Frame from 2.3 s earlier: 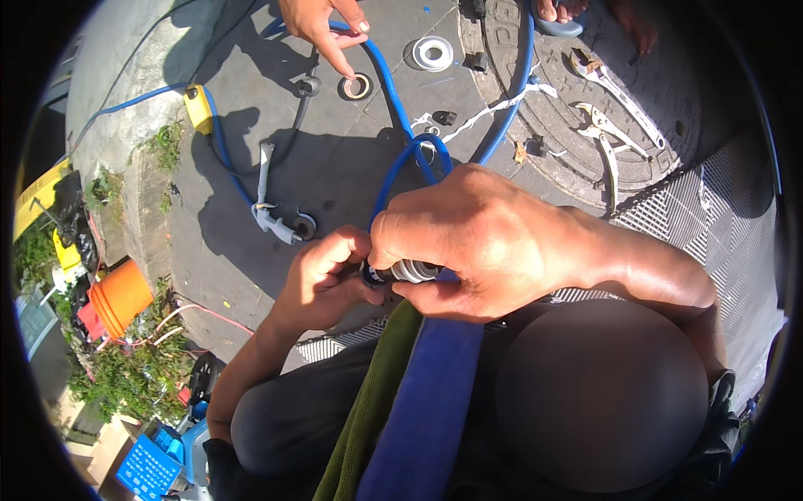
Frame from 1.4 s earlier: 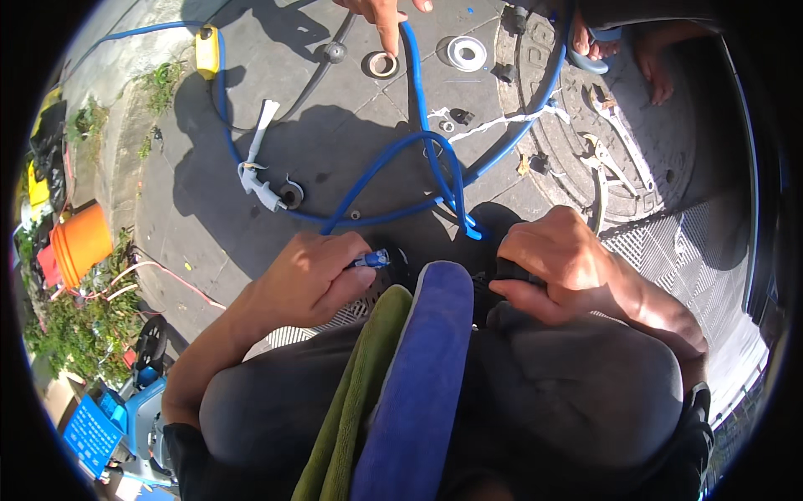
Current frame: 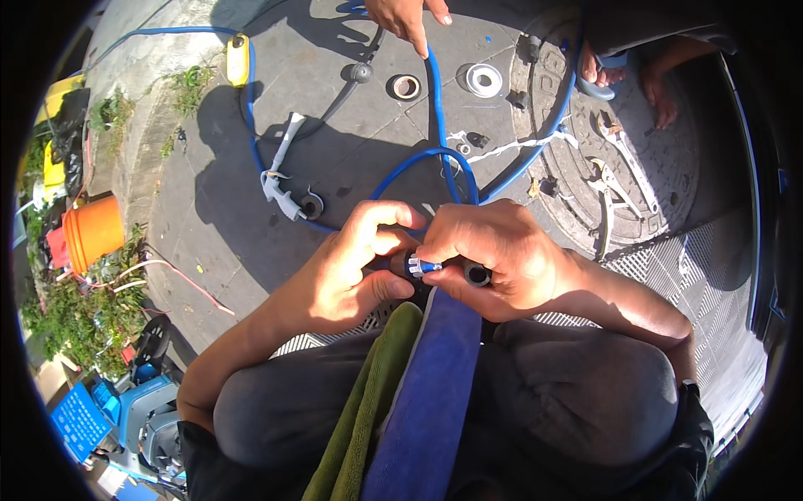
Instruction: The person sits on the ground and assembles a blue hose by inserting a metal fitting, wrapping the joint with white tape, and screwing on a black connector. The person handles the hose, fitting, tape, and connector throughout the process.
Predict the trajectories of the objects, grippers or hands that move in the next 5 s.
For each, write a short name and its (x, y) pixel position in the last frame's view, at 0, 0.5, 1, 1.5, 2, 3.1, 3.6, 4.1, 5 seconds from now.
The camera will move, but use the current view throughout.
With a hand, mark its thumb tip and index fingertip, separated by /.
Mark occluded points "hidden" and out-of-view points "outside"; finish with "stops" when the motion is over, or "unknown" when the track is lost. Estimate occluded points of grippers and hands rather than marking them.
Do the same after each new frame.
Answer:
blue hose: (417, 157) (420, 156) (405, 160) (396, 171) (400, 176) (457, 149) (470, 147) (433, 144) (390, 156)
black and metal hose connector: (477, 273) (491, 259) (488, 271) (495, 278) (482, 286) hidden hidden hidden hidden
metal hose fitting with slotted sleeve: (414, 264) (429, 251) (434, 266) (447, 273) (439, 271) (461, 306) hidden hidden hidden
left hand: (414, 290)/(412, 217) (426, 282)/(424, 223) (433, 293)/(428, 255) (422, 286)/(425, 266) (426, 285)/(427, 271) (446, 322)/(437, 301) (470, 332)/(462, 320) (461, 259)/(472, 256) (472, 165)/(478, 167)
right hand: (438, 276)/(432, 260) (449, 271)/(445, 243) (449, 284)/(448, 263) (449, 287)/(444, 262) (449, 283)/(440, 265) (475, 318)/(498, 304) (488, 327)/(511, 307) (506, 264)/(518, 248) (492, 111)/(495, 110)

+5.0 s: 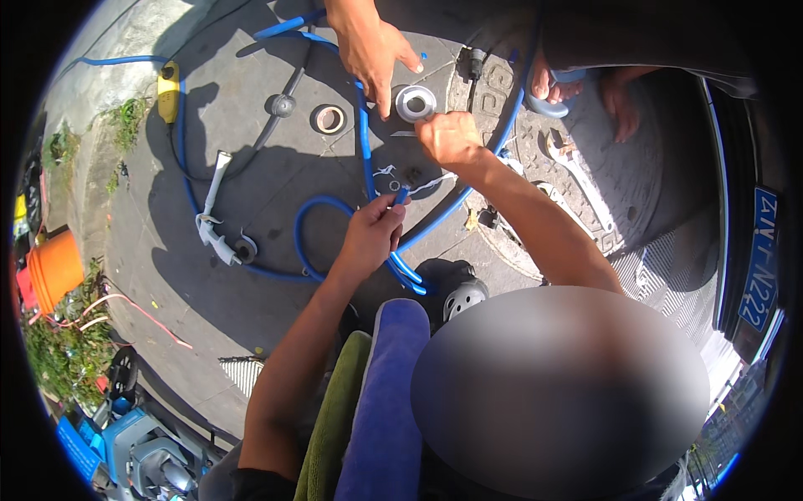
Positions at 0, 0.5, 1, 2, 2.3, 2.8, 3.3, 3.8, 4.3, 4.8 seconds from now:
thin utility blade: (404, 134) (404, 134) (410, 134) (419, 117) (417, 117) (411, 115) hidden hidden hidden hidden
left hand: (400, 204)/(409, 204) (399, 192)/(408, 192) (398, 187)/(407, 187) (408, 121)/(404, 128) (408, 121)/(403, 128) (408, 123)/(405, 128) (407, 126)/(405, 129) (408, 118)/(398, 124) stops

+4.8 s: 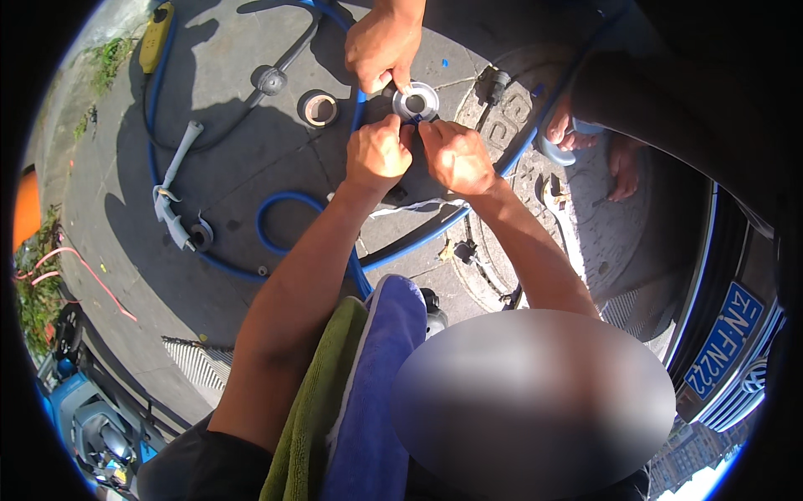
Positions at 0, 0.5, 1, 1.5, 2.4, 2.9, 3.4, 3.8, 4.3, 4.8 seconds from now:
blue hose: (276, 198) (275, 197) (270, 207) (350, 231) (347, 245) (341, 243) (345, 248) (343, 246) (330, 222) (298, 196)
thin utility blade: hidden hidden (449, 158) (429, 256) (481, 286) (474, 261) (475, 273) (465, 252) (457, 229) hidden
left hand: (405, 128)/(398, 131) (409, 136)/(402, 138) (390, 164)/(389, 173) (408, 240)/(407, 242) (459, 269)/(455, 258) (456, 267)/(446, 261) (460, 265)/(450, 266) (449, 278)/(446, 278) (440, 224)/(439, 216) (421, 113)/(421, 104)
right hand: (425, 140)/(431, 140) (425, 137)/(428, 135) (472, 179)/(459, 171) (443, 293)/(430, 255) (484, 309)/(480, 300) (484, 293)/(494, 285) (478, 294)/(489, 294) (479, 287)/(488, 285) (465, 240)/(473, 239) (433, 118)/(441, 121)

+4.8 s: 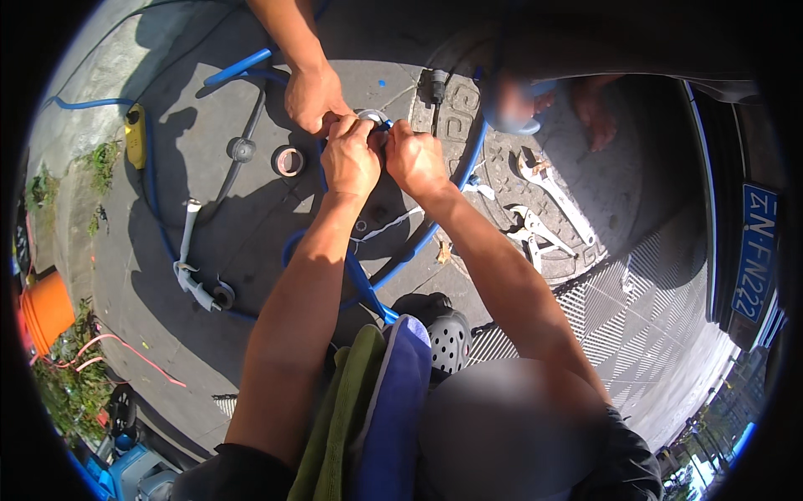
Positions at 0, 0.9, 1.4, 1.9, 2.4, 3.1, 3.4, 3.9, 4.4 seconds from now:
blue hose: (294, 240) (293, 236) (294, 234) (294, 238) (292, 237) (290, 241) (286, 243) (332, 291) (299, 266)
metal hose fitting with slotted sleeve: hidden hidden hidden hidden hidden hidden hidden (333, 274) (387, 303)
left hand: (378, 136)/(375, 128) (378, 137)/(375, 137) (379, 137)/(377, 133) (379, 137)/(376, 130) (374, 137)/(373, 129) (375, 134)/(369, 128) (368, 150)/(367, 143) (342, 231)/(361, 224) (374, 320)/(386, 299)
right hand: (390, 136)/(399, 137) (390, 136)/(398, 131) (394, 139)/(401, 139) (403, 150)/(408, 147) (399, 145)/(403, 140) (434, 143)/(439, 145) (461, 143)/(459, 146) (403, 205)/(402, 176) (428, 308)/(423, 291)

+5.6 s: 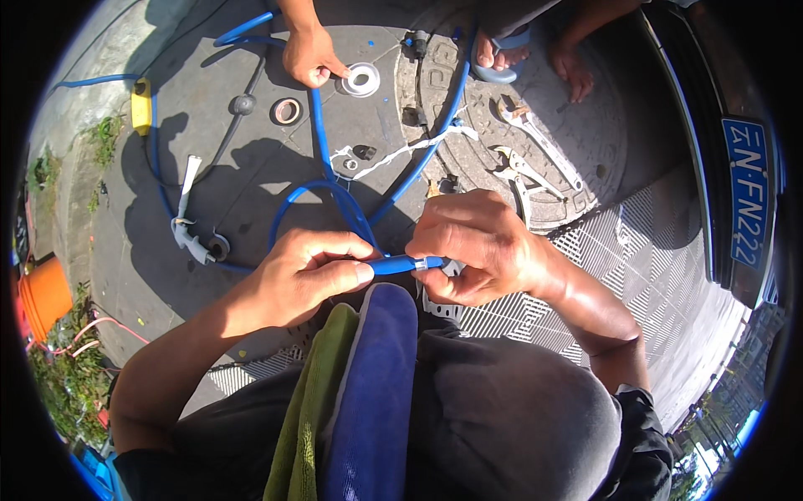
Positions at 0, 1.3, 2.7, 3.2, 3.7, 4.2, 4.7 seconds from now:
blue hose: (307, 187) (308, 184) (302, 170) stops
metal hose fitting with slotted sleeve: (420, 263) (417, 285) (444, 259) (419, 244) (424, 266) (410, 276) (423, 267)
left hand: (366, 271)/(371, 266) (394, 286)/(391, 289) (389, 296)/(382, 254) (363, 266)/(362, 237) (378, 294)/(367, 255) (395, 308)/(401, 264) (377, 294)/(376, 267)
right hand: (420, 263)/(422, 253) (419, 298)/(414, 272) (445, 281)/(454, 246) (422, 267)/(430, 241) (420, 283)/(429, 259) (409, 291)/(419, 262) (417, 284)/(430, 256)

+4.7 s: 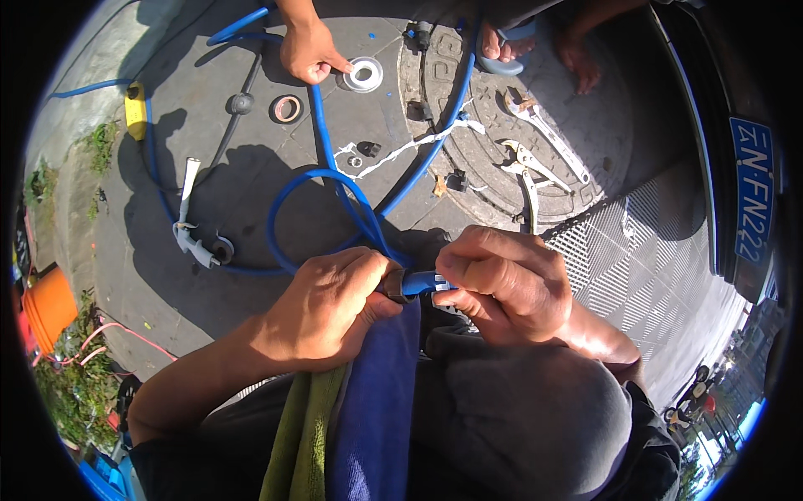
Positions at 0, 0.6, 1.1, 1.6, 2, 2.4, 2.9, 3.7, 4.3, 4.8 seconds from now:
blue hose: (305, 175) (302, 174) (306, 173) (313, 179) (322, 181) (317, 179) (310, 178) (319, 175) (306, 178) (326, 172)
metal hose fitting with slotted sleeve: (440, 281) (430, 301) (426, 289) (413, 281) (408, 287) (410, 301) (401, 275) (375, 265) (298, 248) (287, 231)
left hand: (392, 303)/(391, 277) (405, 309)/(403, 288) (416, 308)/(400, 290) (404, 293)/(396, 297) (400, 295)/(398, 301) (405, 312)/(388, 297) (399, 289)/(380, 275) (376, 284)/(376, 264) (293, 258)/(309, 253) (279, 245)/(299, 244)
right hand: (434, 297)/(448, 271) (429, 317)/(442, 289) (429, 310)/(438, 272) (415, 308)/(400, 263) (430, 302)/(425, 272) (424, 311)/(431, 288) (417, 291)/(418, 264) (419, 273)/(416, 245) (362, 167)/(369, 144) (476, 144)/(479, 146)

